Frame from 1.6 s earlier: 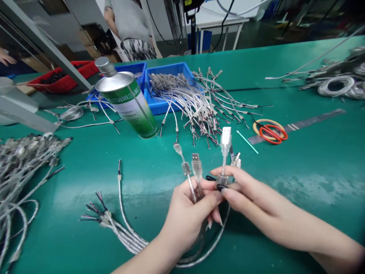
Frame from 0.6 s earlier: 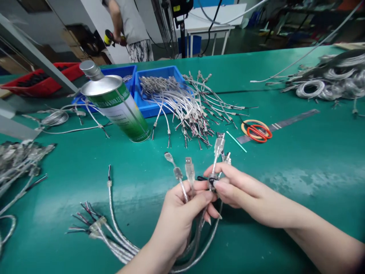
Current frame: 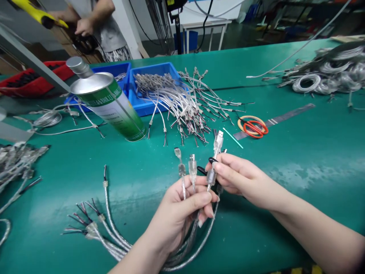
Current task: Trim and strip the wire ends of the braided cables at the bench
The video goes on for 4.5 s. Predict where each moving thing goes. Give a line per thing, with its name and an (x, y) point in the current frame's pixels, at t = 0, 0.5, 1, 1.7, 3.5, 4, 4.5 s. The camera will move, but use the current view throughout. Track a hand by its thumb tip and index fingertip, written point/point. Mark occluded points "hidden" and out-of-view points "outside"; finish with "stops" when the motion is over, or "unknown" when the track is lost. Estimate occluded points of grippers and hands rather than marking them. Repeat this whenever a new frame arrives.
bunch of silver braided USB cables: (189, 240) (191, 238) (203, 237) (191, 232) (109, 267) (189, 231) (189, 234)
black wire cutters: (210, 166) (211, 177) (224, 179) (210, 170) hidden (219, 158) (207, 181)
left hand: (211, 191)/(213, 184) (210, 188)/(214, 191) (213, 190)/(217, 205) (205, 184)/(203, 179) (213, 197)/(210, 188) (210, 188)/(208, 191) (207, 185)/(204, 185)
right hand: (214, 164)/(211, 174) (213, 180)/(205, 182) (209, 184)/(212, 185) (214, 168)/(203, 164) unknown

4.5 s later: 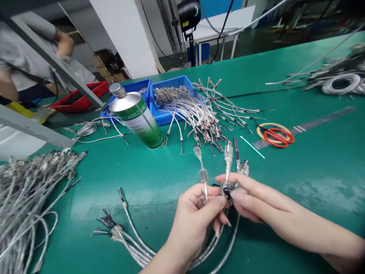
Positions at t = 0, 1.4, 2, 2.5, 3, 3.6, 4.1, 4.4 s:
bunch of silver braided USB cables: (211, 246) (217, 244) (215, 243) (215, 244) (227, 253) (228, 250) (216, 242) (216, 239)
black wire cutters: (227, 193) (250, 173) (233, 188) (245, 175) (249, 173) (251, 172) (255, 155) (275, 145)
left hand: (227, 196)/(224, 196) (233, 202)/(230, 197) (229, 198)/(231, 199) (234, 205)/(240, 205) (238, 208)/(234, 194) (238, 208)/(232, 203) (224, 195)/(224, 192) (225, 195)/(224, 193)
right hand: (232, 188)/(216, 179) (234, 169)/(242, 180) (233, 188)/(229, 194) (235, 181)/(233, 187) (238, 177)/(235, 185) (237, 177)/(229, 178) (249, 160)/(240, 166) (259, 144)/(259, 151)

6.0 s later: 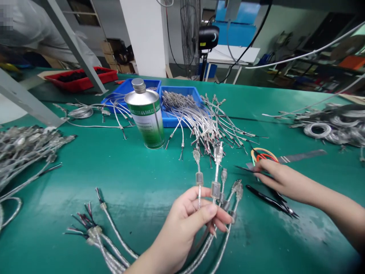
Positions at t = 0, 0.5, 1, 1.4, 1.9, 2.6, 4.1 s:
bunch of silver braided USB cables: (204, 247) (203, 248) (202, 247) (203, 244) (203, 243) (205, 243) (214, 250)
black wire cutters: (276, 201) (276, 201) (276, 201) (276, 201) (276, 201) (276, 201) (225, 205)
slim metal craft knife: (249, 170) (233, 204) (227, 208) (225, 206) (224, 208) (234, 200) (259, 181)
left hand: (217, 204)/(214, 198) (216, 202)/(218, 198) (218, 205)/(221, 199) (219, 208)/(222, 201) (218, 205)/(221, 200) (223, 209)/(224, 202) (226, 207)/(224, 218)
right hand: (255, 174)/(256, 175) (241, 218)/(227, 201) (237, 220)/(221, 201) (237, 218)/(222, 199) (239, 218)/(222, 199) (243, 208)/(230, 189) (228, 207)/(215, 197)

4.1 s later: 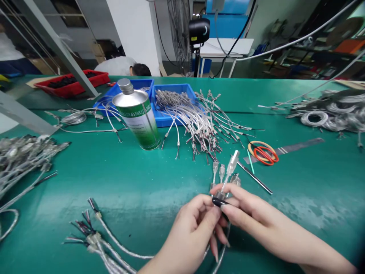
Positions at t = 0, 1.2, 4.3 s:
bunch of silver braided USB cables: (211, 247) (205, 255) (184, 251)
black wire cutters: (220, 202) (219, 205) (250, 171)
left hand: (221, 204)/(221, 215) (222, 208)/(214, 205) unknown
right hand: (223, 204)/(211, 194) (226, 203)/(213, 188) (247, 174)/(239, 165)

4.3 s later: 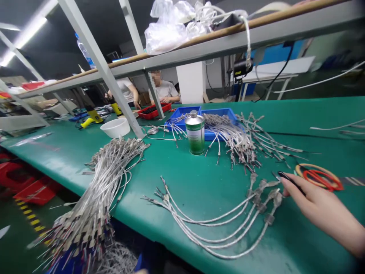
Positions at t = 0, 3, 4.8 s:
bunch of silver braided USB cables: (220, 232) (206, 229) hidden
black wire cutters: (291, 182) hidden outside
right hand: (285, 182)/(280, 177) (168, 208)/(170, 208) unknown

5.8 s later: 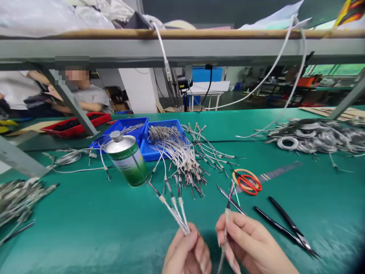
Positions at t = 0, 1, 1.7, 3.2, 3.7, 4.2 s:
bunch of silver braided USB cables: (184, 227) (180, 249) (181, 249) hidden hidden (184, 248)
single silver braided USB cable: (226, 232) (218, 249) (215, 255) hidden hidden (217, 258)
left hand: (197, 233)/(199, 238) (203, 242)/(210, 239) (207, 247)/(209, 253) unknown
right hand: (223, 223)/(215, 231) (214, 253)/(218, 263) (211, 262)/(222, 266) unknown

